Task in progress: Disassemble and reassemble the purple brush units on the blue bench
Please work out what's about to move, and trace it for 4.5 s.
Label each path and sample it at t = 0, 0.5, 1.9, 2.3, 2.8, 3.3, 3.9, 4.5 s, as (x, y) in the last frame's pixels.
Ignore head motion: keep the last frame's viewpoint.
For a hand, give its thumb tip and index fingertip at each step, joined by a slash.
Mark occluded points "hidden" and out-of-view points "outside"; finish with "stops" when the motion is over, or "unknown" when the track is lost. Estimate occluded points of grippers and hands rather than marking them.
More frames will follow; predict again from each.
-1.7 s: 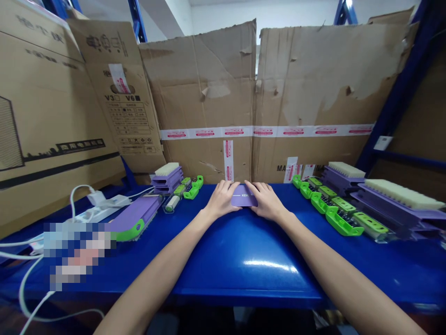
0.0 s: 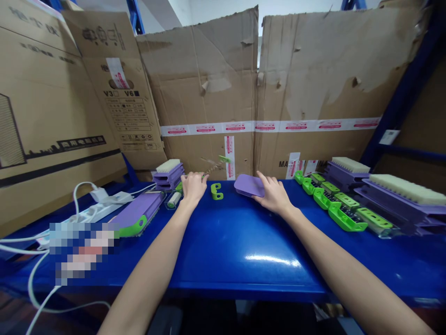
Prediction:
long metal spring: (210, 170) (217, 164) (244, 183) (245, 183) (244, 181) (242, 179) (236, 169) (205, 164)
small green spring follower: (224, 159) (227, 149) (266, 181) (268, 184) (264, 182) (263, 182) (266, 182) (271, 182)
left hand: (207, 175)/(206, 178) (213, 173)/(211, 175) (234, 187)/(233, 178) (235, 185)/(233, 180) (231, 180)/(232, 186) (227, 172)/(228, 187) (220, 171)/(221, 183) (193, 163)/(196, 169)
right hand: (254, 194)/(257, 170) (250, 194)/(251, 181) (261, 174)/(261, 170) (263, 171)/(262, 173) (263, 173)/(262, 168) (261, 175)/(260, 169) (263, 175)/(262, 169) (267, 173)/(268, 170)

